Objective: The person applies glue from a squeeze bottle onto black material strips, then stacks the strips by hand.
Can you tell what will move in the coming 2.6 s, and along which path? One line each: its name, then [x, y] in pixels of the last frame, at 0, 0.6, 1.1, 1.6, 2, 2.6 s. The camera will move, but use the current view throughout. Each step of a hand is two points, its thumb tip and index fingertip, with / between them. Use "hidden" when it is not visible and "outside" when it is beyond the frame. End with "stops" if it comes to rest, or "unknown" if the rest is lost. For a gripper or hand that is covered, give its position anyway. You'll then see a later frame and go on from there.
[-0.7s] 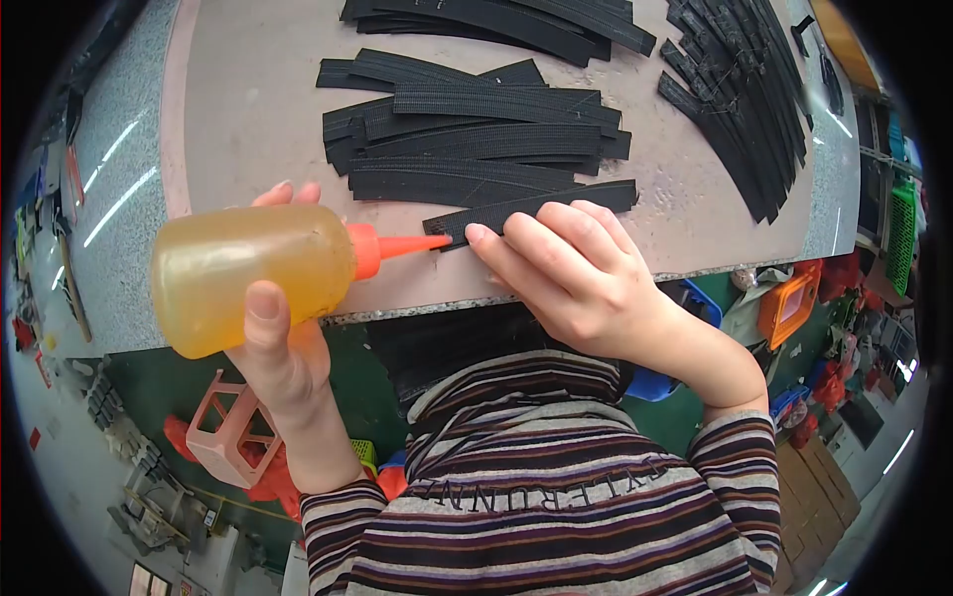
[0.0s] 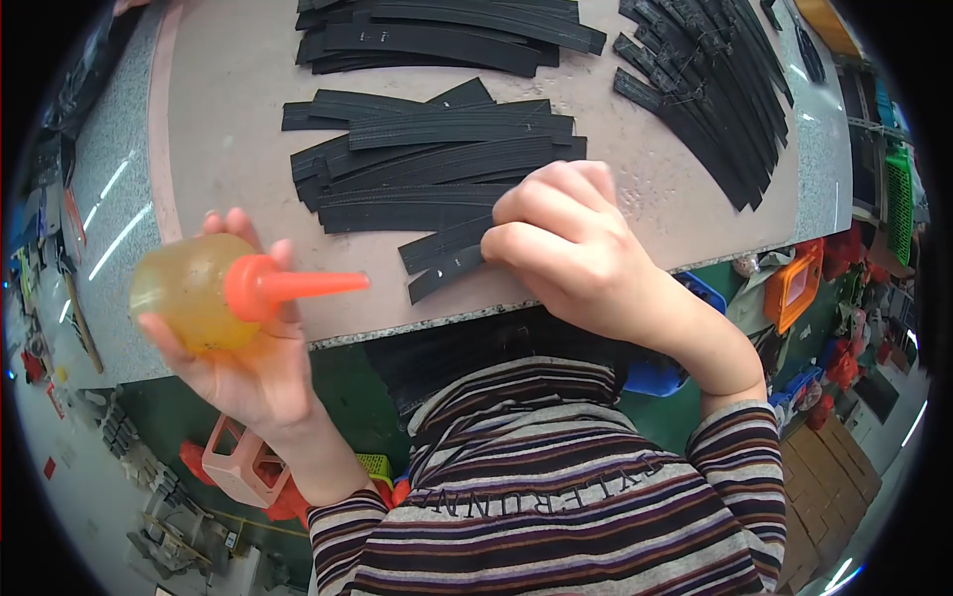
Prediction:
glue squeeze bottle with orange nozzle: [209, 294] [207, 313] [246, 316] [214, 329] [153, 331] [157, 333]
black material strip: [484, 253] [728, 75] hidden hidden hidden hidden
black material strip: [476, 232] [476, 232] [504, 231] [499, 233] [508, 226] [706, 96]
left hand: [144, 332]/[199, 228] [150, 344]/[193, 236] [227, 336]/[213, 244] [184, 355]/[189, 270] [120, 359]/[138, 265] [123, 369]/[148, 262]
right hand: [514, 257]/[506, 250] [784, 96]/[786, 93] [493, 282]/[474, 247] [508, 282]/[483, 247] [600, 230]/[613, 220] [760, 133]/[776, 118]

